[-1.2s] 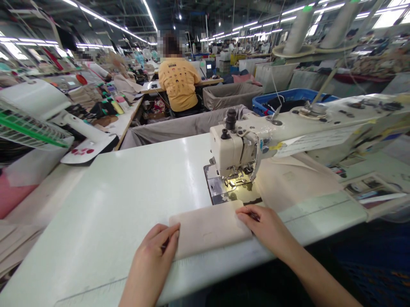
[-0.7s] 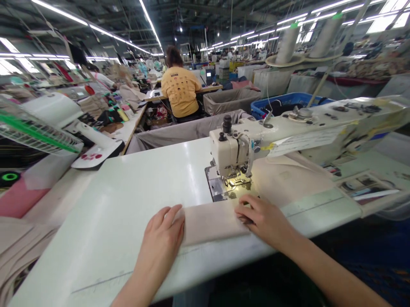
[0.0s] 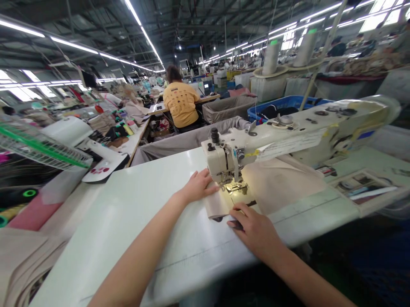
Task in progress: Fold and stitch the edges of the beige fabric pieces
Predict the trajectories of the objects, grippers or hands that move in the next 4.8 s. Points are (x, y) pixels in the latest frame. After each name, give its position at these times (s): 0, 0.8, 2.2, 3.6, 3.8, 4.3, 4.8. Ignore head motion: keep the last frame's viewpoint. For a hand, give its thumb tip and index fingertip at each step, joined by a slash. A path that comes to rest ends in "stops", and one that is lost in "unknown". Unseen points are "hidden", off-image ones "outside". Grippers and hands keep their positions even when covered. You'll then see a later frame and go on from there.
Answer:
folded beige fabric piece: (216, 200) (216, 202) (208, 186) (191, 192) stops
left hand: (218, 188)/(219, 178) (218, 191)/(218, 190) (218, 199)/(223, 191) (223, 198)/(224, 197) (222, 198)/(225, 194) (220, 199)/(225, 191) (219, 201)/(222, 189)
right hand: (233, 223)/(230, 217) (230, 217)/(232, 217) (231, 207)/(226, 201) (229, 203)/(227, 200) (230, 209)/(227, 204) (232, 211)/(227, 205) (236, 206)/(230, 203)

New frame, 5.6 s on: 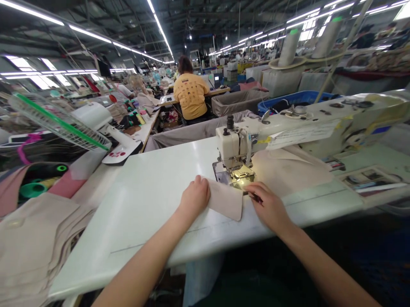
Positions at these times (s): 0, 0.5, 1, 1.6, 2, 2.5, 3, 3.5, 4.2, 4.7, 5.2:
folded beige fabric piece: (222, 199) (221, 198) (220, 196) (203, 193) (203, 192) (203, 190) (206, 183) (203, 173) (236, 221) (237, 220) (231, 200)
small dark thread snips: (255, 197) (253, 209) (248, 216) (245, 208) (245, 205) (244, 204) (242, 200) (238, 191) (244, 202) (243, 206) (237, 186)
left hand: (206, 188)/(205, 188) (204, 189)/(201, 190) (211, 194)/(212, 192) (237, 194)/(236, 183) (237, 193)/(236, 183) (235, 194)/(236, 182) (235, 199)/(237, 197) (230, 183)/(230, 185) (235, 200)/(237, 200) (236, 204)/(239, 200) (230, 187)/(231, 186)
right hand: (253, 197)/(242, 191) (255, 211)/(240, 202) (251, 217)/(239, 211) (247, 207)/(238, 205) (246, 205)/(237, 203) (244, 203)/(238, 202) (244, 199)/(234, 195) (240, 189)/(233, 188) (245, 201)/(236, 195) (247, 206)/(236, 200) (239, 188)/(233, 185)

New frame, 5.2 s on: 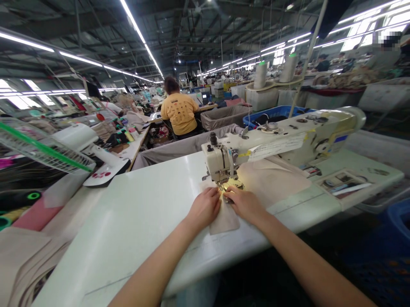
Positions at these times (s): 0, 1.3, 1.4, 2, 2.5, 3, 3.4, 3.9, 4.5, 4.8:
folded beige fabric piece: (223, 215) (223, 210) (224, 209) (223, 230) (217, 224) (211, 211) (199, 168) hidden hidden hidden
beige fabric piece: (274, 181) (274, 181) (274, 181) (274, 181) (274, 181) (274, 181) (269, 182) (269, 181) (266, 183) (265, 182)
small dark thread snips: (228, 200) (241, 205) (241, 205) (244, 204) (244, 204) (241, 206) (271, 200) (271, 200) (265, 202) (271, 197)
left hand: (221, 200)/(222, 200) (220, 204)/(219, 189) (220, 206)/(218, 189) (224, 237)/(222, 212) (224, 261)/(219, 225) (211, 250)/(212, 217) (202, 179)/(202, 172) (228, 213)/(230, 208) (245, 207)/(256, 202) (248, 206)/(255, 204)
right hand: (231, 201)/(224, 199) (242, 206)/(236, 203) (243, 205)/(236, 202) (244, 205)/(238, 203) (244, 205)/(239, 202) (243, 207)/(236, 205) (265, 202)/(263, 201) (263, 200)/(263, 205) (259, 204)/(263, 203) (263, 195)/(266, 201)

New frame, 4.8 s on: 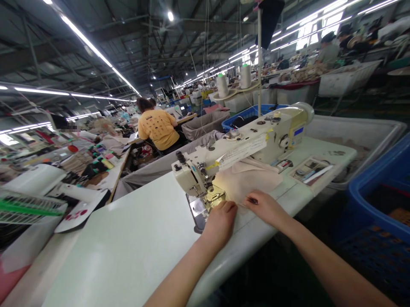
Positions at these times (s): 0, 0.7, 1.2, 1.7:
beige fabric piece: (242, 188) (219, 236) (194, 232) (189, 237)
small dark thread snips: (252, 200) (252, 239) (230, 211) (226, 221)
left hand: (232, 215)/(239, 211) (209, 269)/(220, 252) (175, 241)/(181, 251) (172, 243)/(169, 238)
right hand: (245, 200)/(249, 206) (236, 265)/(234, 242) (219, 221)/(224, 217) (217, 224)/(219, 227)

